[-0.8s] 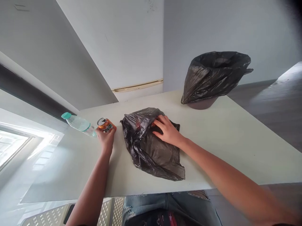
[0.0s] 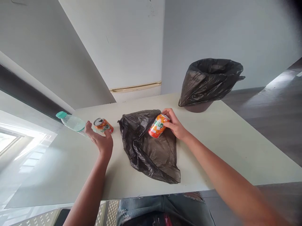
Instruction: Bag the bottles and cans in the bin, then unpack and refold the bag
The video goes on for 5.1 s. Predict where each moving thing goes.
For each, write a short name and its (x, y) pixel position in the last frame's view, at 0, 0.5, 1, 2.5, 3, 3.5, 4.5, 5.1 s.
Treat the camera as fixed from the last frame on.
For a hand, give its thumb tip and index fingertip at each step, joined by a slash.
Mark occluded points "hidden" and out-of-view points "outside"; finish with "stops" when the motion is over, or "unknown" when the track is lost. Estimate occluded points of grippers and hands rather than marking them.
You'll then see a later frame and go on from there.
orange soda can: (159, 126) (152, 145) (102, 137) (99, 150) stops
clear plastic bottle with teal cap: hidden hidden hidden hidden hidden hidden (170, 120) (141, 134)
black plastic bag: (149, 147) (149, 147) (149, 147) (152, 149) (160, 148) (163, 151) (162, 150) (161, 161)
left hand: (107, 132)/(90, 122) (141, 147)/(141, 133) (117, 145)/(99, 139) (142, 142)/(144, 135) (172, 178)/(185, 171) (157, 156)/(156, 145) (145, 143)/(140, 131) (141, 141)/(127, 125)
right hand: (163, 124)/(162, 114) (163, 150)/(153, 124) (157, 139)/(154, 138) (154, 137)/(144, 138) unknown

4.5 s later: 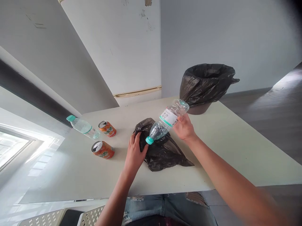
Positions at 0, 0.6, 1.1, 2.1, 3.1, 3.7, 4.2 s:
clear plastic bottle with teal cap: (167, 121) (140, 134) (114, 140) (70, 151) stops
black plastic bag: (160, 149) (154, 154) (154, 154) (154, 154) (174, 151) (186, 178) (189, 182)
left hand: (145, 144)/(141, 132) (139, 140)/(127, 125) unknown
right hand: (178, 116)/(171, 103) (159, 146)/(158, 124) (152, 138)/(152, 127) (156, 128)/(159, 121) (166, 196)/(161, 183) (246, 188)/(247, 190) (243, 203)/(234, 192)

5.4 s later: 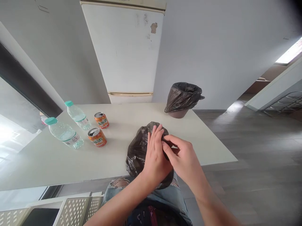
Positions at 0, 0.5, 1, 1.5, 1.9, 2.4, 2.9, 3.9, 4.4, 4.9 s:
black plastic bag: (146, 154) (161, 137) (157, 144) (149, 146) (163, 142) (167, 139) (168, 141) (163, 144) (151, 150) (150, 153)
left hand: (170, 150)/(164, 130) (133, 146)/(137, 137) (160, 158)/(155, 135) (152, 149)/(158, 150) (138, 145)/(143, 143) (125, 145)/(129, 143) (164, 152)/(163, 137) (147, 153)/(149, 152) (147, 143)/(146, 144) (131, 151)/(136, 149)
right hand: (162, 142)/(160, 144) (200, 125)/(197, 128) (183, 134)/(182, 137) (187, 138)/(193, 145) (199, 130)/(205, 135) (199, 129)/(203, 132) (201, 136)/(202, 132) (174, 143)/(173, 140) (165, 148)/(159, 147) (161, 154)/(159, 145)

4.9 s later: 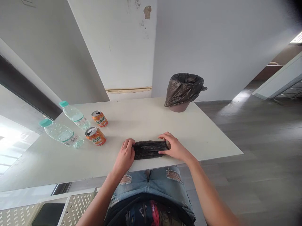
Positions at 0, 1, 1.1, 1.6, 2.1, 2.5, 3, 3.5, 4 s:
black plastic bag: (150, 149) (146, 149) (144, 150) (140, 150) (138, 151) (144, 151) (147, 152) stops
left hand: (131, 148)/(136, 146) (148, 162)/(144, 140) (146, 157)/(143, 141) (129, 150)/(131, 151) (148, 153)/(148, 149) (144, 153)/(143, 155) (137, 152)/(140, 156) (135, 154)/(138, 157) (135, 155)/(139, 158)
right hand: (162, 150)/(159, 141) (155, 154)/(147, 138) (146, 155)/(143, 140) (147, 150)/(147, 148) (152, 150)/(151, 152) (152, 154)/(151, 156) (155, 152)/(154, 156) (150, 154)/(149, 156) (155, 155)/(150, 157)

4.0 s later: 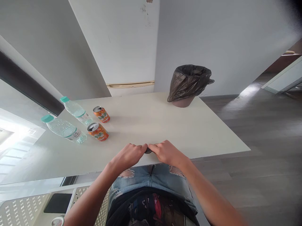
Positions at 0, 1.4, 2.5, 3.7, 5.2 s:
black plastic bag: (148, 150) (157, 134) (149, 153) (196, 133) (196, 131)
left hand: (138, 150)/(141, 154) (142, 142)/(138, 153) (152, 153)/(148, 160) (138, 143)/(138, 146) (139, 144)/(138, 146)
right hand: (157, 151)/(152, 153) (172, 131)/(162, 133) (159, 147)/(149, 137) (199, 132)/(203, 129) (193, 128)/(191, 127)

